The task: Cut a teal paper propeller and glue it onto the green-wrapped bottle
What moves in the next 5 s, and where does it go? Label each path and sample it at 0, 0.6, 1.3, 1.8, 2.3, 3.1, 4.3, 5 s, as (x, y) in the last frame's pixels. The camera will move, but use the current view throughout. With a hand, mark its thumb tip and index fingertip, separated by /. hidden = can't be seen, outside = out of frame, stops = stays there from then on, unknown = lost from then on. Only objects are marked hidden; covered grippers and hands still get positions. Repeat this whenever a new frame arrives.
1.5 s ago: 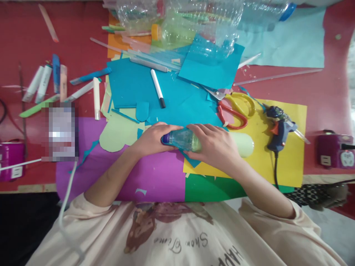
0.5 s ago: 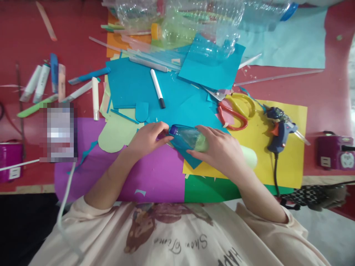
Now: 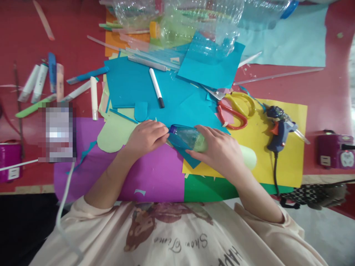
green-wrapped plastic bottle: (214, 146) (214, 146) (213, 145) (213, 143) (214, 144) (214, 145) (211, 157) (211, 157)
small teal paper piece: (171, 141) (171, 142) (171, 140) (170, 134) (172, 136) (171, 138) (164, 151) (163, 150)
left hand: (168, 134)/(166, 136) (163, 131)/(162, 139) (171, 137)/(164, 135) (168, 131)/(167, 134) (171, 134)/(164, 135) (168, 134)/(162, 138) (170, 142)/(167, 143) (170, 141)/(165, 142)
right hand: (187, 149)/(194, 129) (187, 148)/(194, 129) (189, 148)/(195, 129) (190, 146)/(196, 126) (189, 147)/(195, 128) (187, 148)/(194, 129) (189, 164)/(189, 141) (188, 164)/(188, 140)

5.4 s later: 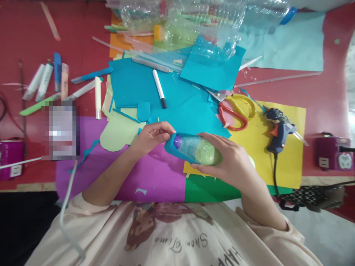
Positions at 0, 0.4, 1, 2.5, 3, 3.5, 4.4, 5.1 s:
green-wrapped plastic bottle: (213, 154) (213, 154) (214, 154) (215, 142) stops
small teal paper piece: (171, 146) (171, 146) (171, 145) (178, 124) stops
left hand: (171, 137)/(172, 137) (172, 133)/(171, 136) (175, 131)/(168, 135) (174, 125)/(168, 131) (174, 126)/(167, 130) (175, 127)/(167, 129) (174, 127)/(165, 135) (172, 132)/(167, 132)
right hand: (192, 160)/(195, 137) (192, 159)/(196, 136) (191, 159)/(196, 136) (191, 143)/(197, 125) (190, 142)/(195, 125) stops

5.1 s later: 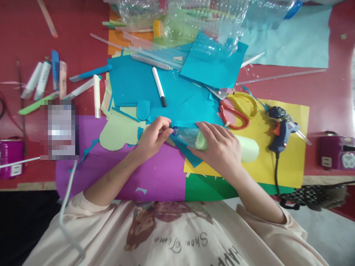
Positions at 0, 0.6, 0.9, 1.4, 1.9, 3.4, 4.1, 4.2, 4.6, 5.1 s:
green-wrapped plastic bottle: (215, 142) (214, 144) (213, 144) (214, 143) (215, 143) (212, 147) (207, 150) (207, 149) (221, 137) (226, 70)
small teal paper piece: (179, 124) (182, 127) (181, 127) (182, 126) (182, 127) (174, 132) (175, 135) (177, 132) (168, 136) (171, 133)
left hand: (172, 131)/(167, 131) (172, 130)/(176, 129) (171, 131)/(176, 130) (176, 134)/(175, 129) (175, 133)/(172, 133) (157, 114)/(174, 120) (172, 118)/(185, 115) (177, 123)/(187, 118) (178, 126)/(182, 119) (166, 115)/(169, 111)
right hand: (188, 143)/(195, 125) (190, 143)/(193, 128) (189, 144)/(193, 128) (190, 144)/(195, 126) (189, 144)/(195, 127) (187, 148)/(191, 130) (182, 150)/(184, 133) (182, 150)/(185, 132) (192, 143)/(195, 112) (202, 87)/(208, 52)

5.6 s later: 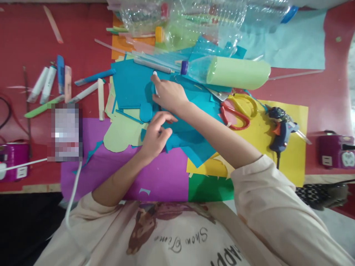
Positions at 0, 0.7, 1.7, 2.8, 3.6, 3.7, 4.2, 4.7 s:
small teal paper piece: (175, 136) (179, 141) (181, 117) (177, 113) (185, 129) stops
white marker pen: (156, 77) (224, 96) (204, 128) (220, 114) (229, 111) (227, 115) (221, 118) (211, 130)
black marker cap: (187, 112) (217, 123) hidden hidden (158, 118) stops
left hand: (169, 128)/(175, 125) (172, 135)/(184, 135) (188, 143)/(186, 138) (176, 129)/(182, 121) (179, 144)/(187, 140) (180, 145)/(186, 140) (181, 150)/(190, 140) (183, 150)/(190, 140)
right hand: (160, 95)/(152, 80) (220, 104)/(215, 96) (190, 132)/(195, 131) (225, 99)/(208, 114) (227, 100)/(211, 110) (221, 106)/(208, 112) (207, 115)/(201, 115) (193, 126)/(197, 132)

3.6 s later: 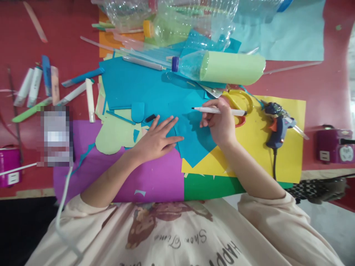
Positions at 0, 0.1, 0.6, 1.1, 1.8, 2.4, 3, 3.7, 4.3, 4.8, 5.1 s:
white marker pen: (219, 111) (217, 115) (212, 118) (204, 130) (200, 132) (200, 132) (199, 132) (200, 132) (206, 131) (204, 132) (204, 127)
left hand: (174, 144)/(182, 140) (175, 145)/(181, 140) (176, 150)/(185, 139) (178, 150)/(185, 139) (177, 149)/(185, 139) (177, 149)/(185, 140) (177, 148)/(185, 141) (177, 149)/(185, 140) stops
right hand: (219, 99)/(204, 108) (213, 105)/(201, 111) (199, 115)/(194, 114) (186, 126)/(191, 131) (183, 129)/(188, 133) (184, 130)/(187, 133) (185, 131)/(185, 134) (185, 131)/(186, 134) (191, 131)/(191, 136) (191, 131)/(192, 136) (190, 124)/(191, 128)

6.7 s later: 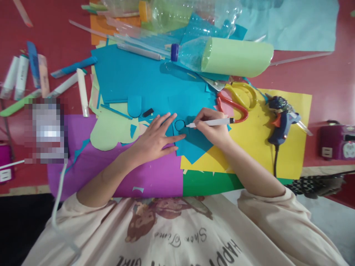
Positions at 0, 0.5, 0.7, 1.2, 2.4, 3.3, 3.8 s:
small teal paper piece: (177, 126) (177, 126) (177, 126) (178, 126) (179, 117) stops
white marker pen: (210, 123) (205, 127) (212, 123) (210, 123) (212, 119) (203, 127) (201, 129)
left hand: (175, 147)/(185, 137) (175, 147)/(185, 137) (175, 147)/(185, 137) (175, 147)/(185, 137) (173, 139)/(178, 131) (173, 138)/(177, 132) (174, 140)/(175, 135)
right hand: (197, 123)/(197, 126) (191, 127)/(192, 132) (197, 124)/(197, 128) (197, 123)/(197, 127) (203, 111)/(190, 110) (185, 126)/(186, 129) (184, 128)/(184, 131)

